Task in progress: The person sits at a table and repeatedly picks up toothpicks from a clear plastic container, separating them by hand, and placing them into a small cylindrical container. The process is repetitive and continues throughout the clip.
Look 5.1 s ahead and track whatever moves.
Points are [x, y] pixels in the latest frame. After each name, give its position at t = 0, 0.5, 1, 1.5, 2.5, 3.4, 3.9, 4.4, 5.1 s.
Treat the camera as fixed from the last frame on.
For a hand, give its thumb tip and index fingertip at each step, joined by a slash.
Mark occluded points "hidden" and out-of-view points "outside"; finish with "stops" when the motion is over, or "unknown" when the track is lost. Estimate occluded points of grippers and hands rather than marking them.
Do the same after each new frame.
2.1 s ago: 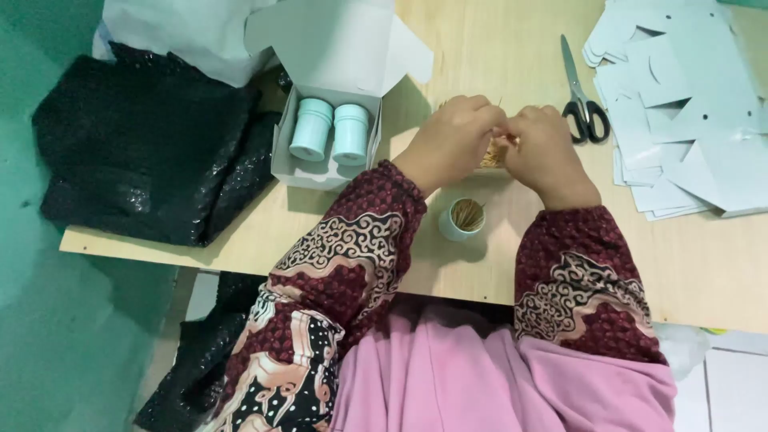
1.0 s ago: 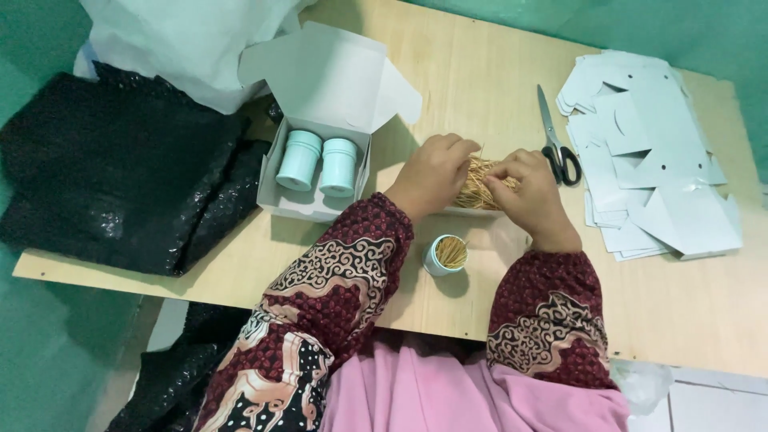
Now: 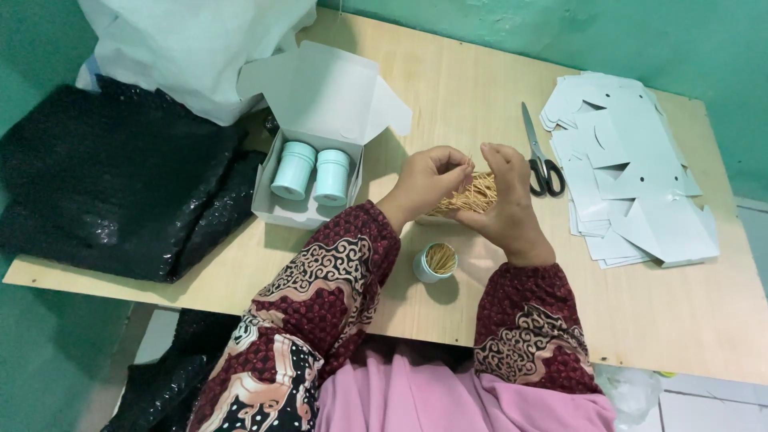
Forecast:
small bunch of toothpicks: [468, 167] [472, 175] [475, 176] [475, 183] [482, 180] [478, 180] [476, 173] [480, 180] [465, 251]
left hand: [468, 169]/[472, 166] [470, 180]/[473, 174] [471, 181]/[475, 176] [474, 184]/[479, 179] [477, 189]/[484, 183] [477, 188]/[482, 182] [474, 181]/[478, 178] [476, 190]/[483, 183] [463, 257]/[473, 245]
right hand: [448, 209]/[483, 145] [445, 212]/[475, 157] [479, 184]/[480, 180] [469, 212]/[476, 204] [489, 180]/[490, 173] [485, 182]/[496, 161] [447, 215]/[481, 149] [452, 225]/[490, 160] [467, 249]/[471, 243]

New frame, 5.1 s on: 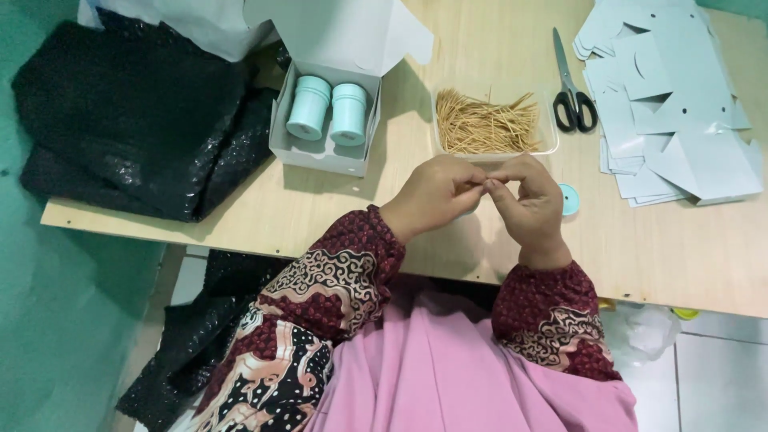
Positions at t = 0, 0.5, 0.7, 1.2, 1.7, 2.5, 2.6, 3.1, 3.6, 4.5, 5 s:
small bunch of toothpicks: [485, 184] [467, 189] [465, 191] hidden hidden hidden hidden hidden hidden hidden hidden
small bunch of toothpicks: hidden hidden hidden hidden hidden [499, 121] [500, 121] [502, 107] [504, 98] [498, 93] [501, 105]
left hand: [483, 191]/[493, 178] [449, 195]/[464, 189] [447, 182]/[463, 175] [486, 117]/[493, 113] [483, 112]/[488, 115] [479, 101]/[498, 93] [479, 100]/[499, 88] [483, 101]/[492, 71] [505, 96]/[505, 87] [496, 100]/[503, 97] [502, 117]/[508, 108]
right hand: [487, 181]/[491, 174] [470, 188]/[473, 184] [474, 183]/[481, 169] [479, 137]/[497, 134] [484, 140]/[499, 134] [497, 132]/[498, 128] [498, 128]/[498, 123] [506, 112]/[503, 110] [501, 103]/[501, 114] [467, 135]/[501, 78] [504, 104]/[503, 97]

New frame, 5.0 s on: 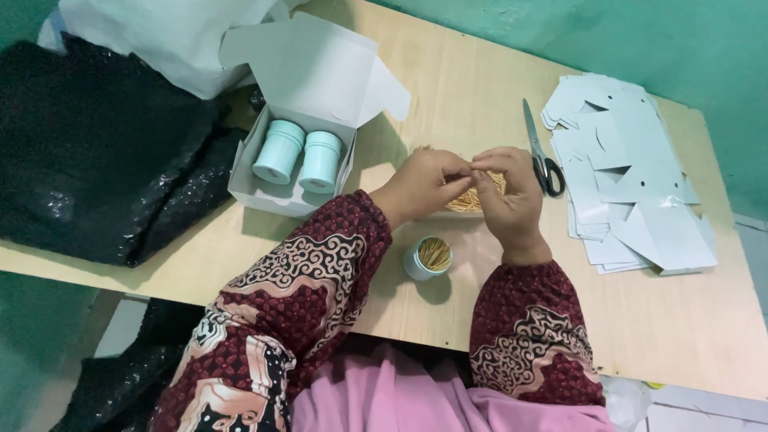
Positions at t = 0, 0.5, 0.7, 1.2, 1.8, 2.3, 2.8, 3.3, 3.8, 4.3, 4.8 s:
small bunch of toothpicks: [472, 172] [470, 211] [452, 237] [438, 249] hidden hidden hidden hidden hidden hidden hidden
small bunch of toothpicks: hidden hidden hidden hidden hidden hidden hidden [464, 179] [469, 170] stops
left hand: [472, 183]/[478, 175] [472, 219]/[474, 212] [445, 234]/[458, 235] [434, 223]/[438, 235] [440, 218]/[440, 233] [448, 183]/[453, 182] [446, 182]/[447, 180] [442, 167]/[464, 149] [467, 162]/[467, 157] [471, 160]/[474, 152] [465, 165]/[472, 161]
right hand: [474, 171]/[473, 165] [474, 207]/[479, 204] [459, 230]/[463, 228] [438, 242]/[445, 242] [470, 221]/[473, 221] [457, 199]/[466, 188] [454, 193]/[462, 186] [460, 188]/[466, 184] [468, 181]/[469, 176] [468, 165]/[467, 169] [480, 165]/[479, 160]

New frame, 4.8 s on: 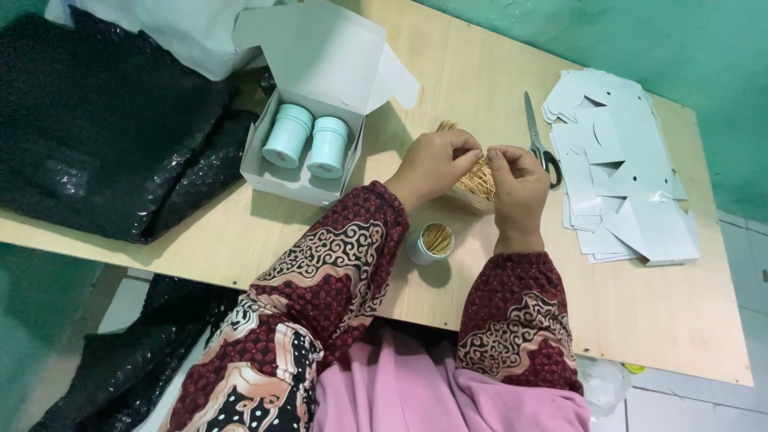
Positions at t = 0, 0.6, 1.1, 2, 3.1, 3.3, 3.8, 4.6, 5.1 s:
small bunch of toothpicks: [484, 155] [483, 159] [478, 151] [479, 195] hidden hidden hidden hidden hidden
small bunch of toothpicks: hidden hidden hidden hidden hidden hidden hidden [470, 179] [484, 170]
left hand: [475, 153]/[482, 149] [477, 166]/[483, 157] [472, 161]/[481, 147] [473, 203]/[483, 196] [453, 179]/[452, 180] [450, 186]/[448, 182] [450, 201]/[441, 199] [460, 162]/[465, 161] [468, 157]/[475, 151]
right hand: [490, 154]/[489, 148] [485, 156]/[489, 150] [443, 189]/[496, 128] [480, 192]/[487, 189] [485, 189]/[484, 185] [480, 175]/[479, 174] [467, 195]/[464, 188] [470, 193]/[474, 187] [486, 173]/[485, 170]

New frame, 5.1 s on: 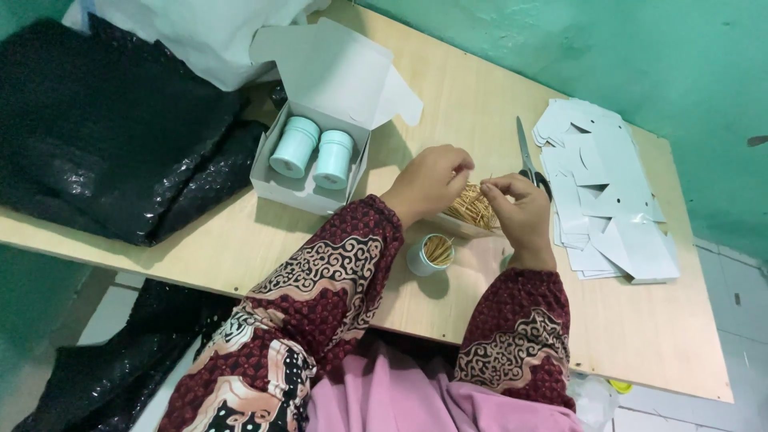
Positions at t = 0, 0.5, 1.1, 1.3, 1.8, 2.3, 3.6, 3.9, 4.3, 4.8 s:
small bunch of toothpicks: [480, 185] [477, 179] [472, 177] [474, 176] [474, 177] [473, 174] [461, 246] [458, 245] [454, 248] [444, 251]
left hand: [466, 172]/[472, 167] [469, 190]/[474, 185] [465, 182]/[464, 178] [467, 187]/[467, 181] [465, 186]/[470, 183] [467, 180]/[471, 175] [460, 255]/[470, 246] [452, 254]/[456, 247] [435, 251]/[450, 247] [428, 246]/[441, 247]
right hand: [482, 188]/[482, 185] [469, 181]/[472, 180] [483, 173]/[487, 162] [478, 176]/[481, 172] [482, 177]/[485, 175] [494, 175]/[492, 173] [461, 243]/[471, 235] [459, 241]/[463, 242] [459, 242]/[462, 245] [451, 243]/[452, 245]

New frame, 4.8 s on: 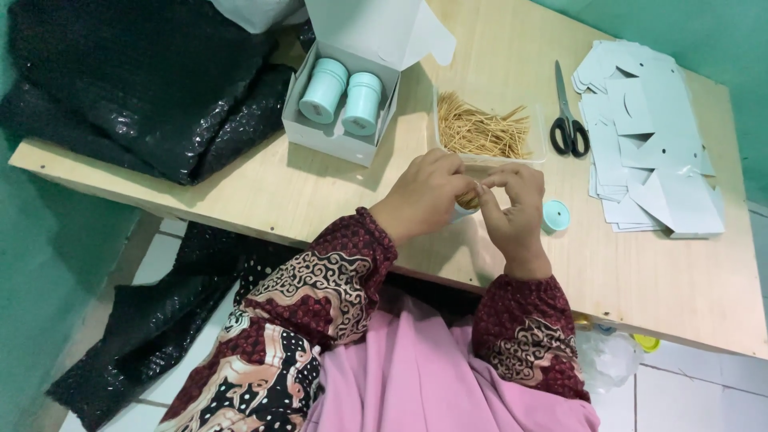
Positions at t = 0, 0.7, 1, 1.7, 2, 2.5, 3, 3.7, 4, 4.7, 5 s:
small bunch of toothpicks: hidden hidden hidden [494, 132] [503, 118] [512, 110] [503, 92] [510, 112] stops
left hand: [456, 188]/[469, 190] [496, 122]/[506, 124] [486, 119]/[490, 123] [487, 116]/[494, 113] [498, 96]/[502, 72] [510, 112]/[513, 101] [501, 96]/[504, 97] [505, 122]/[510, 116] [503, 121]/[507, 117] stops
right hand: [480, 185]/[482, 187] [494, 125]/[504, 133] [483, 142]/[493, 140] [492, 138]/[493, 138] [503, 126]/[503, 121] [501, 116]/[502, 123] [517, 109]/[517, 104] [515, 105]/[519, 104] [512, 106]/[514, 105] [474, 137]/[524, 75] [470, 138]/[516, 83]

